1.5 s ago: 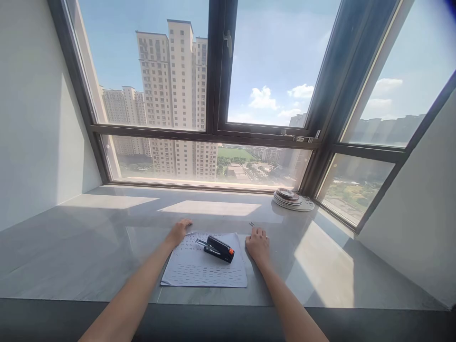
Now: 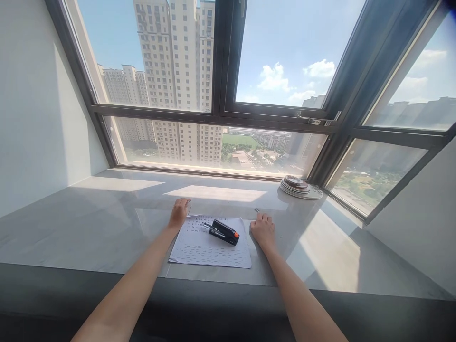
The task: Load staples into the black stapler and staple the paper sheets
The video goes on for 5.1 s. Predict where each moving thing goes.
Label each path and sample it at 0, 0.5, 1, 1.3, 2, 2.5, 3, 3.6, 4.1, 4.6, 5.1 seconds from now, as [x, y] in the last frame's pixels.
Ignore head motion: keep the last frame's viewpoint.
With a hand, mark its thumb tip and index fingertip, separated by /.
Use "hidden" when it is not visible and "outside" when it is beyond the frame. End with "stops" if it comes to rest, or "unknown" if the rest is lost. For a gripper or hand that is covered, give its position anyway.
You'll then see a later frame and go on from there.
black stapler with orange button: [224, 233] [224, 233] [224, 233] [224, 233] [224, 233] [224, 231] [224, 231] [233, 230] [234, 229] [257, 231] [254, 232]
small silver staple strip: [188, 204] [205, 223] [209, 225] [209, 226] hidden hidden hidden hidden hidden hidden hidden
left hand: [187, 202]/[192, 201] [207, 220]/[210, 218] [211, 227]/[214, 226] [211, 228]/[214, 227] [198, 219]/[201, 221] [203, 221]/[206, 221] [213, 232]/[215, 220] [209, 227]/[213, 227] [216, 232]/[218, 221] stops
right hand: [256, 221]/[257, 218] [256, 221]/[257, 218] [256, 221]/[257, 218] [257, 221]/[257, 219] [256, 221]/[256, 218] [229, 231]/[228, 225] [224, 235]/[223, 227] [237, 234]/[235, 224] [235, 228]/[233, 221] [257, 228]/[255, 221] [252, 231]/[249, 223]

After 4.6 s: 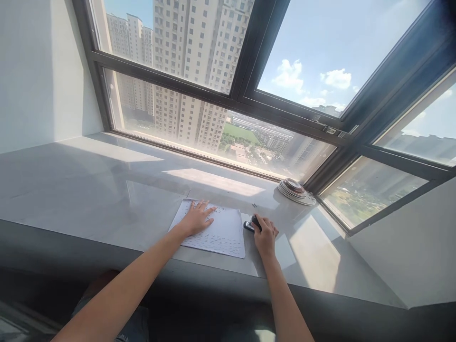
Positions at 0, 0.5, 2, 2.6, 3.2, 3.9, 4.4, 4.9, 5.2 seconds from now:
black stapler with orange button: [254, 224] [251, 225] [249, 225] [253, 224] [217, 216] [251, 228] [258, 227] [265, 235] [265, 235]
handwritten paper sheets: [212, 230] [212, 230] [212, 230] [212, 230] [212, 230] [243, 237] [258, 244] [264, 249] [264, 249]
left hand: [213, 219]/[217, 208] [213, 220]/[216, 211] [213, 221]/[216, 211] [212, 221]/[216, 211] [204, 205]/[208, 199] [179, 209]/[179, 212] [194, 218]/[195, 222] [196, 214]/[198, 215] [197, 215]/[197, 215]
right hand: [255, 222]/[253, 215] [250, 224]/[247, 215] [246, 225]/[244, 219] [254, 224]/[252, 217] [219, 216]/[220, 211] [250, 233]/[248, 230] [254, 231]/[251, 235] [211, 226]/[207, 231] [210, 226]/[207, 231]

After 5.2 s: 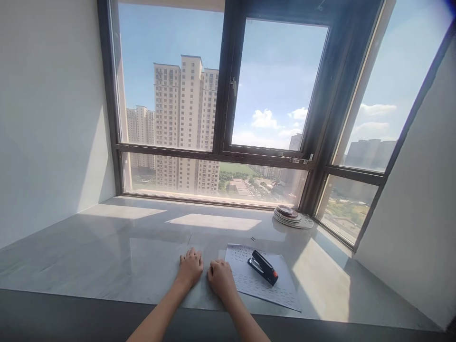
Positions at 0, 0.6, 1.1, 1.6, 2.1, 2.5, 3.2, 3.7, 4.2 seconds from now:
black stapler with orange button: [264, 268] [264, 268] [264, 268] [264, 268] [264, 268] [264, 268] [264, 268] [223, 254] [195, 251]
handwritten paper sheets: [259, 278] [259, 278] [259, 278] [259, 278] [259, 278] [259, 278] [259, 278] [213, 261] [187, 260]
left hand: [200, 258]/[200, 259] [200, 258]/[200, 260] [200, 259]/[201, 260] [200, 258]/[201, 260] [200, 259]/[201, 260] [200, 259]/[201, 260] [201, 259]/[201, 261] [164, 257]/[163, 258] [155, 256]/[156, 258]
right hand: [213, 268]/[211, 274] [213, 268]/[212, 275] [213, 268]/[212, 275] [213, 268]/[212, 274] [214, 267]/[213, 274] [245, 267]/[241, 266] [254, 249]/[250, 242] [219, 242]/[220, 234] [196, 241]/[199, 231]

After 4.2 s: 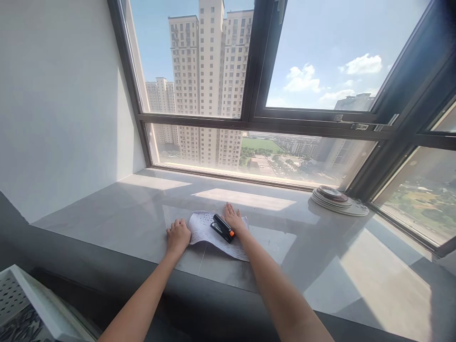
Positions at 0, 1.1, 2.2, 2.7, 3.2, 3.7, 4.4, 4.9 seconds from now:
black stapler with orange button: [223, 228] [266, 244] [267, 243] [266, 244] [266, 243] [271, 238] [265, 237] [273, 240]
handwritten paper sheets: [216, 237] [254, 254] [263, 255] [259, 252] stops
left hand: [183, 226]/[185, 227] [185, 227]/[186, 227] [237, 226]/[244, 226] [236, 222]/[241, 225] [237, 223]/[243, 226] [237, 222]/[242, 222] [247, 230]/[249, 229] [243, 228]/[241, 224]
right hand: [222, 216]/[224, 206] [260, 224]/[262, 215] [277, 243]/[265, 234] [277, 243]/[264, 234] [275, 240]/[264, 233] [274, 244]/[268, 235] [272, 248]/[260, 241] [271, 245]/[270, 237]

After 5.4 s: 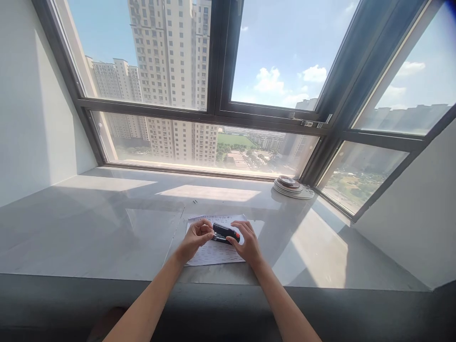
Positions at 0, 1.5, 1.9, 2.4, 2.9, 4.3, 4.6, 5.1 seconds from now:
small silver staple strip: [195, 201] [195, 201] [195, 201] [195, 201] [195, 201] [198, 213] [209, 225] [212, 228]
left hand: [214, 234]/[211, 229] [205, 223]/[195, 236] [209, 226]/[197, 238] [197, 219]/[188, 233] [193, 208]/[193, 212] [200, 214]/[199, 207] [210, 223]/[209, 223] [214, 230]/[215, 228]
right hand: [229, 236]/[230, 227] [263, 209]/[261, 210] [259, 213]/[256, 210] [238, 231]/[231, 233] [247, 238]/[239, 237] stops

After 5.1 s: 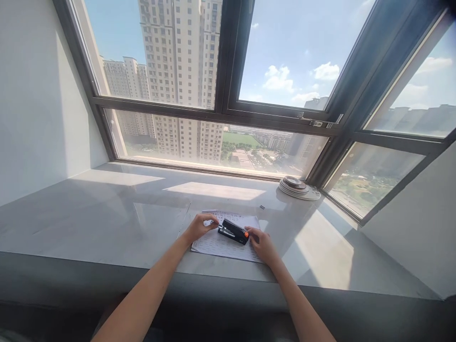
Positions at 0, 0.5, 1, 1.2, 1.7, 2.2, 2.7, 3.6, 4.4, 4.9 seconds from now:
black stapler with orange button: [234, 232] [234, 233] [235, 232] [234, 232] [234, 232] [234, 232] [234, 231] [245, 233] [270, 235] [270, 235]
handwritten paper sheets: [225, 240] [225, 240] [225, 240] [225, 240] [225, 240] [225, 240] [225, 240] [237, 239] [265, 241] [265, 241]
left hand: [219, 226]/[221, 224] [219, 225]/[220, 225] [219, 226]/[220, 225] [219, 226]/[220, 225] [218, 226]/[218, 226] [210, 216]/[211, 217] [216, 223]/[219, 221] [201, 212]/[200, 215] [192, 211]/[191, 214] [163, 210]/[161, 212]
right hand: [252, 237]/[244, 235] [252, 237]/[245, 235] [252, 237]/[245, 235] [252, 237]/[245, 235] [252, 237]/[245, 235] [251, 233]/[246, 233] [245, 238]/[242, 234] [256, 242]/[254, 240] [303, 237]/[303, 244] [303, 237]/[302, 244]

